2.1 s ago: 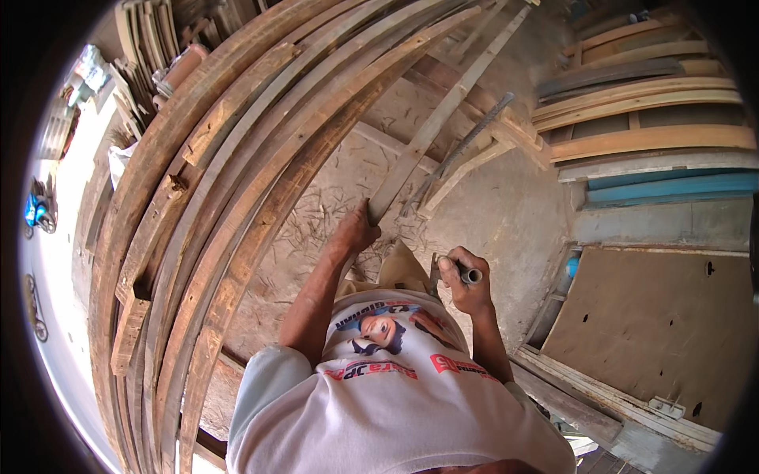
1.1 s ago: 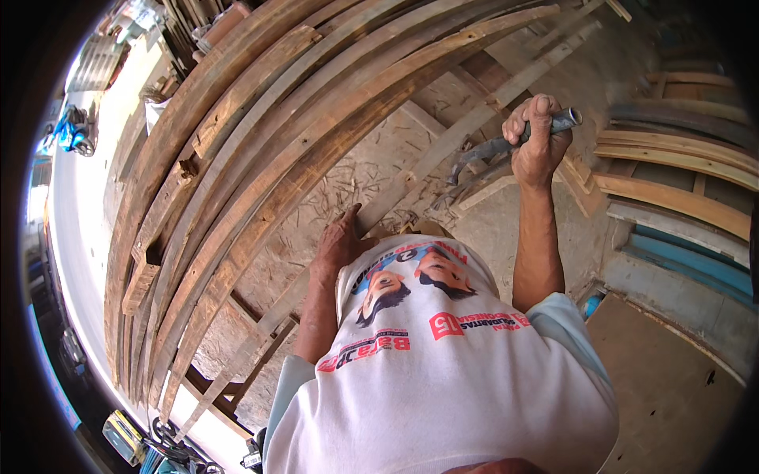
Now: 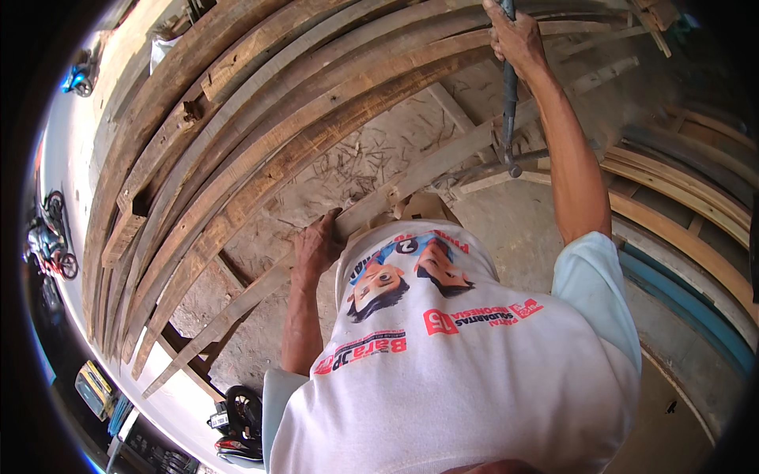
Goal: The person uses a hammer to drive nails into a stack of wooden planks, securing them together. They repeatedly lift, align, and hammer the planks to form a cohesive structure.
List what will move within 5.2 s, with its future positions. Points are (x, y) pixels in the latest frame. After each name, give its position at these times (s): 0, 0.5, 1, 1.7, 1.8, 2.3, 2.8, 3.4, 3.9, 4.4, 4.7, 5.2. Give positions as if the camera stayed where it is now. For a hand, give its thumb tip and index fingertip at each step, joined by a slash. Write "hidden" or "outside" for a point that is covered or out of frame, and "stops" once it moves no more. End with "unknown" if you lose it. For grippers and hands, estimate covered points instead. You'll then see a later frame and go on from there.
claw hammer: (510, 85) (561, 105) (535, 97) (546, 108) (557, 116) (443, 48) (524, 86) (555, 98) (566, 121) (516, 128) (518, 129) (527, 135)
long thin gray wooden plank: (353, 220) (354, 222) (354, 220) (353, 224) (356, 223) (355, 220) (350, 223) (352, 220) (357, 218) (352, 224) (357, 220) (325, 244)
right hand: (488, 0)/(500, 24) (612, 52)/(598, 64) (544, 13)/(546, 41) (588, 44)/(579, 57) (603, 60)/(591, 71) (407, 44)/(429, 42) (501, 22)/(512, 34) (597, 44)/(589, 51) (630, 82)/(622, 100) (551, 72)/(543, 97) (605, 85)/(595, 105) (577, 89)/(563, 117)

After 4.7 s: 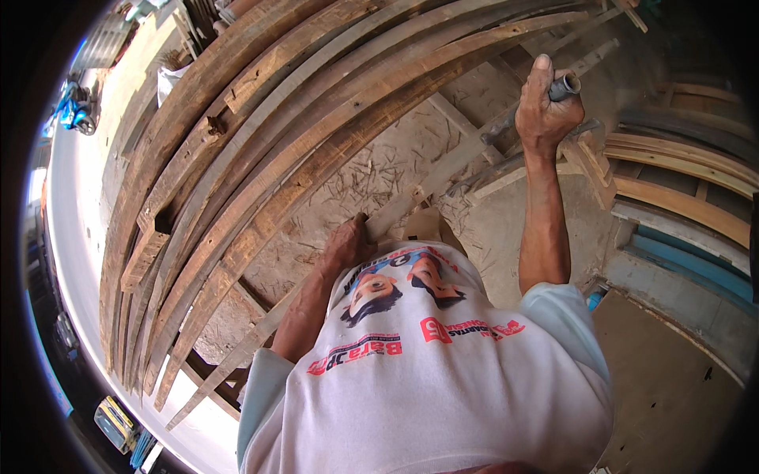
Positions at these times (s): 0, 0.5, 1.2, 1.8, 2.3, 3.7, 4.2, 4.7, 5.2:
claw hammer: (522, 113) (531, 114) (553, 114) (412, 257) (426, 252) (522, 227) (563, 123) (505, 71) (545, 87)
long thin gray wooden plank: (384, 219) (357, 242) (385, 217) (371, 233) (328, 281) (379, 215) (405, 187) (423, 157) (425, 145)
left hand: (373, 243)/(364, 223) (378, 242)/(365, 226) (371, 246)/(357, 223) (377, 173)/(391, 175) (390, 163)/(363, 144) (338, 269)/(336, 236) (359, 238)/(331, 189) (402, 214)/(387, 190) (391, 218)/(386, 192)
right hand: (588, 59)/(584, 79) (566, 66)/(559, 92) (521, 79)/(531, 105) (380, 304)/(406, 306) (440, 251)/(453, 243) (545, 188)/(541, 212) (615, 87)/(588, 95) outside/(473, 15) (591, 29)/(575, 40)

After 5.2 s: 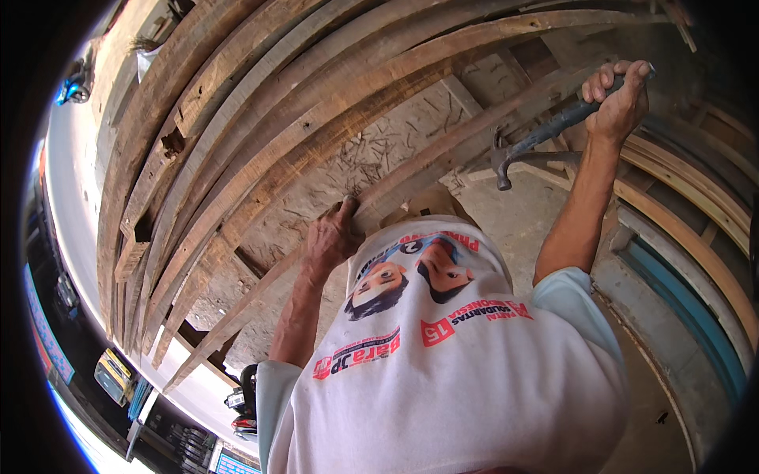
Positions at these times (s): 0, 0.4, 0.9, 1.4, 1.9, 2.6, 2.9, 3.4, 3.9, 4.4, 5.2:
claw hammer: (560, 122) (517, 75) (417, 146) (552, 119) (537, 103) (573, 103) (556, 111) (524, 131) (547, 119) (537, 120) (487, 196)
long thin gray wooden plank: (370, 209) (355, 217) (361, 207) (364, 202) (372, 208) (376, 209) (370, 214) (298, 268) (277, 278) (275, 285) (296, 324)
left hand: (357, 229)/(354, 201) (360, 220)/(353, 196) (364, 221)/(352, 198) (362, 225)/(352, 199) (362, 219)/(349, 201) (360, 223)/(348, 203) (363, 221)/(348, 196) (329, 238)/(321, 213) (334, 240)/(322, 217) (328, 239)/(321, 215) (353, 219)/(318, 176)
right hand: (648, 68)/(620, 71) outside/(520, 2) (355, 171)/(349, 151) (549, 92)/(567, 112) (492, 75)/(504, 81) (580, 44)/(597, 73) (583, 22)/(584, 50) (564, 58)/(560, 101) (626, 53)/(611, 81) (618, 46)/(608, 65) (675, 193)/(618, 206)

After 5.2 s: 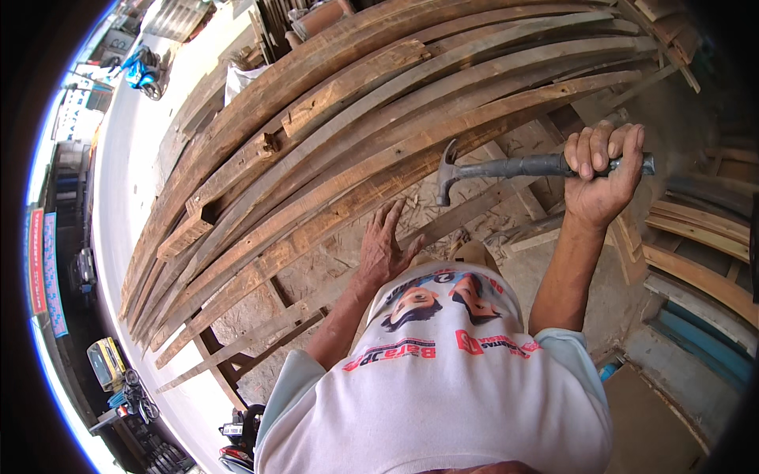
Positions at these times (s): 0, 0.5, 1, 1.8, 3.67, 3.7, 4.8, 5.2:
claw hammer: (534, 166) (604, 180) (598, 128) (645, 129) (618, 189) (618, 190) (582, 121) (628, 149)
long thin gray wooden plank: (394, 251) (422, 235) (426, 233) (407, 250) (401, 241) (403, 241) (434, 255) (428, 252)
left hand: (420, 242)/(395, 200) (432, 248)/(418, 222) (439, 241)/(429, 219) (433, 246)/(422, 225) (423, 246)/(418, 222) (422, 246)/(418, 223) (431, 252)/(430, 222) (429, 251)/(432, 225)
right hand: (638, 129)/(612, 155) (664, 129)/(656, 151) (607, 47)/(615, 72) (694, 106)/(687, 112) (668, 162)/(660, 176) (665, 160)/(658, 174) (561, 42)/(572, 57) (676, 114)/(670, 133)

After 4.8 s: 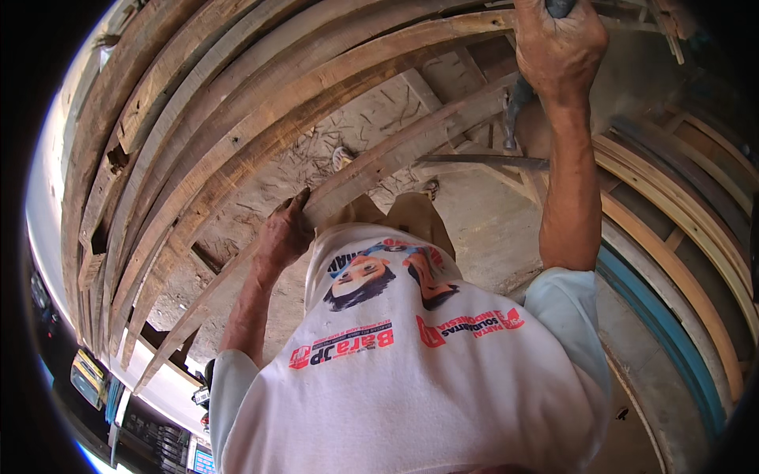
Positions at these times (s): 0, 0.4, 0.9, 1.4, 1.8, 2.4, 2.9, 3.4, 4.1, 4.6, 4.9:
claw hammer: (527, 81) (586, 133) (466, 76) (305, 11) (337, 18) stops
long thin gray wooden plank: (326, 203) (320, 202) (326, 192) (314, 198) (248, 259) (245, 271) stops
ribbed steel crowbar: (498, 160) (498, 160) (498, 160) (498, 160) (498, 160) (472, 176) (388, 273) (268, 345) (255, 365) (220, 322) (217, 305)
left hand: (309, 226)/(306, 190) (305, 228)/(309, 192) (315, 221)/(310, 187) (320, 215)/(312, 189) (325, 218)/(304, 182) (335, 290)/(320, 280) (388, 269)/(371, 244) (306, 340)/(307, 328) outside outside outside
right hand: outside (680, 140)/(659, 155) (346, 46)/(402, 53) (228, 143)/(237, 126) (356, 115)/(356, 94) (565, 130)/(549, 131) (386, 278)/(398, 270) (280, 438)/(246, 423) (300, 328)/(292, 328) (290, 261)/(280, 256) (297, 238)/(286, 230)

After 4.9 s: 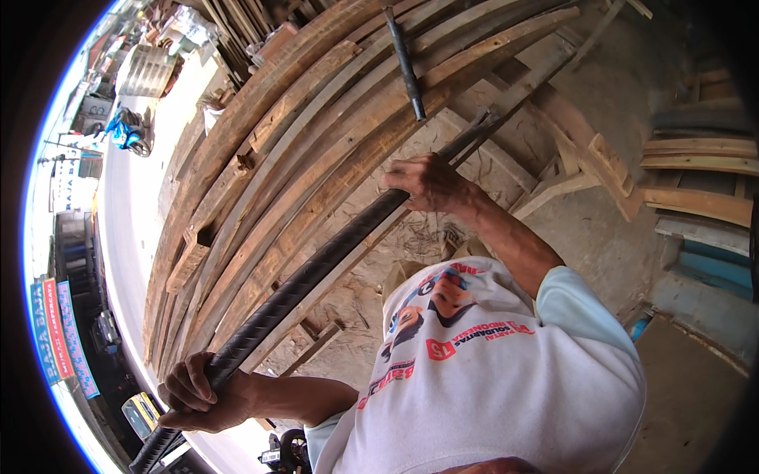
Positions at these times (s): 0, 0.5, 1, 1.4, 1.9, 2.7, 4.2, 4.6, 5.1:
ribbed steel crowbar: (320, 263) (351, 271) (369, 256) (382, 226) (353, 224) (302, 191) (365, 293) (336, 252) (326, 176)
short wooden block: (611, 161) (611, 161) (611, 161) (611, 161) (598, 158) (483, 146) (465, 154) (434, 211) (455, 86)
left hand: (165, 424)/(189, 412) (215, 386)/(229, 388) (227, 369)/(241, 372) (255, 314)/(269, 295) (224, 298)/(245, 278) (107, 277)/(161, 263) (255, 319)/(272, 323) (223, 241)/(242, 256) (129, 241)/(179, 209)
right hand: (400, 203)/(392, 183) (385, 241)/(380, 214) (387, 234)/(366, 206) (567, 167)/(587, 148) (595, 175)/(609, 157) (468, 153)/(490, 131) (469, 167)/(485, 141) (433, 230)/(451, 197) (448, 117)/(456, 86)

